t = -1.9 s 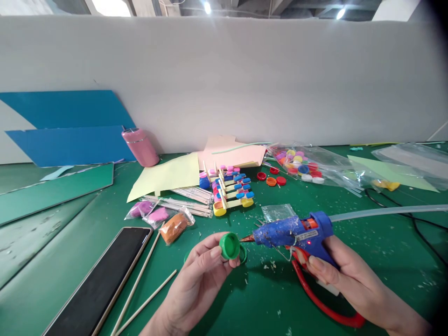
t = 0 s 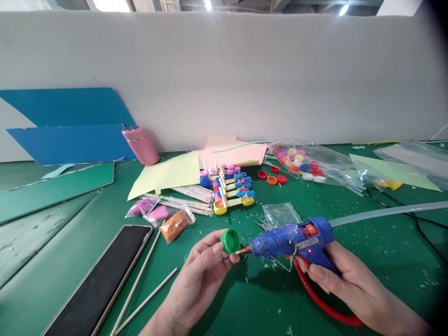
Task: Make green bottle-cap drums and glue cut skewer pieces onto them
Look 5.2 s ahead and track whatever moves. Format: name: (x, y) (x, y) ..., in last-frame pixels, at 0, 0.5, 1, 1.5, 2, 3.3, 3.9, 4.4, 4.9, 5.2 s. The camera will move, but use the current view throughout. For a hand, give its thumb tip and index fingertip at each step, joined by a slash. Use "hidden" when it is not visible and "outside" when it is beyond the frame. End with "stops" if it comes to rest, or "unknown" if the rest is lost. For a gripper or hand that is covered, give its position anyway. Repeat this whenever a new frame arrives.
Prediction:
blue hot glue gun: (293, 240) (293, 234) (292, 238) (292, 240) (292, 240) (294, 235) (294, 233) (297, 220) (321, 192) (318, 195)
green bottle cap: (230, 241) (228, 242) (229, 240) (233, 242) (235, 243) (239, 250) (240, 251) (234, 248) (229, 246) (226, 241)
left hand: (224, 242)/(234, 235) (222, 243)/(232, 238) (224, 241)/(233, 235) (227, 245)/(236, 235) (230, 246)/(237, 236) (236, 251)/(241, 240) (235, 253)/(241, 241) (227, 250)/(237, 239) (220, 251)/(232, 240) (217, 244)/(228, 236)
right hand: (311, 262)/(297, 261) (310, 256)/(297, 254) (310, 260)/(298, 260) (311, 263)/(299, 263) (310, 262)/(298, 262) (308, 259)/(295, 253) (310, 258)/(297, 252) (311, 241)/(300, 237) (328, 206)/(326, 208) (323, 205)/(323, 204)

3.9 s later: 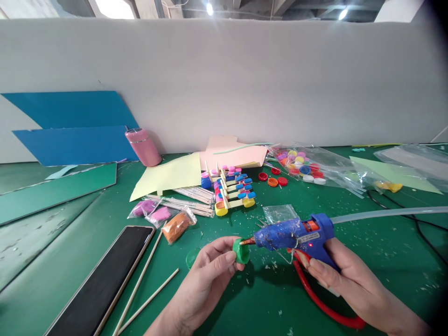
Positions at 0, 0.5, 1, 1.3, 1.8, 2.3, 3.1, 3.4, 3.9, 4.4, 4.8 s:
blue hot glue gun: (295, 233) (298, 221) (322, 194) (318, 197) (302, 207) (305, 210) stops
green bottle cap: (242, 251) (236, 248) (231, 246) (228, 241) (230, 242) (221, 235) (228, 240) (228, 242) (226, 242) (228, 243) (238, 253)
green bottle cap: (242, 256) (242, 256) (242, 256) (242, 256) (242, 256) (242, 256) (266, 277) (270, 274) (277, 266) (276, 237) (266, 259)
left hand: (237, 253)/(243, 242) (230, 250)/(239, 239) (223, 250)/(234, 241) (219, 244)/(230, 236) (222, 244)/(232, 235) (214, 240)/(225, 231) (223, 244)/(230, 234) (224, 244)/(229, 234) (222, 245)/(228, 235) (225, 245)/(233, 235) (236, 255)/(244, 245)
right hand: (310, 258)/(298, 252) (312, 242)/(301, 238) (329, 208)/(326, 209) (324, 206)/(323, 205) (313, 217)/(309, 211) (268, 250)/(264, 232) (268, 287)/(262, 269) (260, 299)/(250, 288) (276, 272)/(259, 239) (283, 243)/(268, 219) (269, 278)/(263, 246)

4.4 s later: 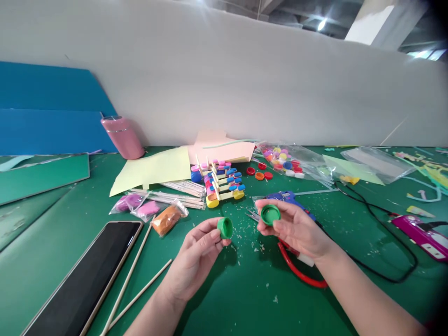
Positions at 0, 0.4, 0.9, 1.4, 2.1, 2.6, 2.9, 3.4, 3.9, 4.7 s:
green bottle cap: (225, 228) (234, 236) (240, 245) (242, 249) (238, 239) (243, 242) stops
green bottle cap: (270, 216) (261, 235) (256, 233) (253, 238) (257, 236) (255, 238) stops
left hand: (222, 230)/(228, 222) (232, 238)/(239, 229) (238, 247)/(245, 236) (237, 253)/(245, 239) (240, 241)/(239, 232) (244, 245)/(242, 233) (245, 247)/(244, 235) (247, 248)/(246, 237) (247, 246)/(245, 236) (244, 249)/(243, 236)
right hand: (274, 223)/(260, 205) (261, 254)/(255, 229) (257, 245)/(248, 228) (252, 253)/(245, 230) (255, 254)/(251, 226) (251, 259)/(249, 231) stops

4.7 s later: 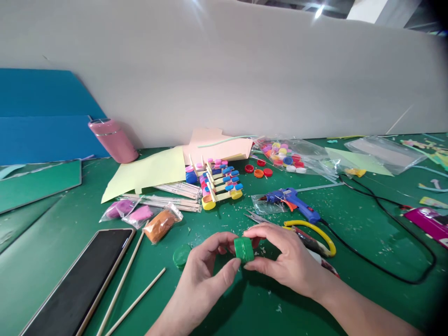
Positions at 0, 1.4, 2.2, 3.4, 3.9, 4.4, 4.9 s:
left hand: (239, 257)/(239, 241) (237, 258)/(239, 238) (241, 265)/(239, 238) (236, 254)/(241, 242) (239, 254)/(243, 245) (233, 248)/(239, 240) (238, 253)/(241, 244)
right hand: (246, 268)/(244, 238) (270, 223)/(262, 231) (253, 260)/(248, 236) (252, 271)/(247, 243) (255, 276)/(243, 249) (258, 269)/(248, 242) (254, 272)/(243, 244)

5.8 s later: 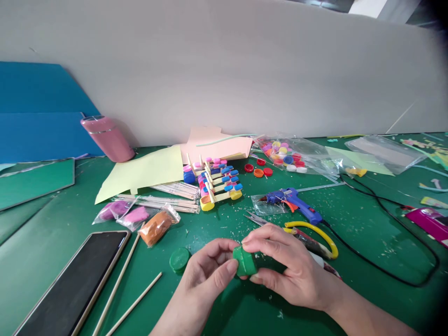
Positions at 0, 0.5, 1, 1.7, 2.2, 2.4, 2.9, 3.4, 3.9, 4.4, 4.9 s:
green bottle cap: (239, 261) (239, 261) (244, 258) (242, 259) (241, 261) (241, 261) (240, 260) (241, 256) (244, 256) (243, 256) (242, 251)
green bottle cap: (249, 260) (249, 259) (252, 255) (251, 258) (250, 261) (250, 261) (250, 259) (250, 254) (253, 255) (253, 254) (252, 250)
left hand: (238, 257)/(242, 249) (240, 259)/(240, 249) (245, 271)/(241, 248) (242, 258)/(244, 249) (241, 260)/(241, 253) (239, 261)/(241, 254) (241, 260)/(242, 255) (239, 271)/(238, 246) (241, 273)/(242, 247) (243, 273)/(243, 246) (243, 261)/(240, 239)
right hand: (254, 280)/(242, 250) (255, 284)/(242, 247) (258, 272)/(246, 234) (255, 276)/(245, 244) (255, 282)/(245, 249) (256, 281)/(245, 248) (255, 280)/(243, 246) (257, 277)/(245, 238) (257, 269)/(242, 238) (258, 270)/(243, 240) (255, 267)/(245, 235)

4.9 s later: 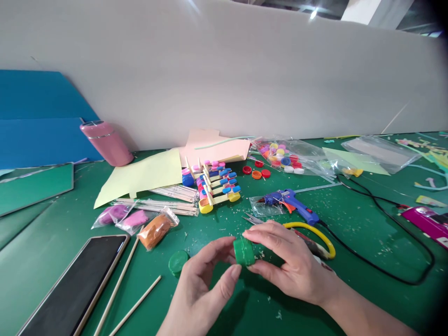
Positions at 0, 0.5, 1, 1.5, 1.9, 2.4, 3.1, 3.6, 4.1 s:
left hand: (241, 262)/(238, 241) (242, 271)/(237, 243) (240, 271)/(240, 244) (234, 269)/(237, 247) (235, 268)/(240, 247) (235, 263)/(238, 245) (242, 269)/(239, 244) stops
right hand: (253, 268)/(243, 236) (255, 269)/(243, 238) (253, 270)/(241, 245) (264, 227)/(257, 233) (254, 246)/(252, 243) (257, 238)/(251, 228) (251, 271)/(244, 243) stops

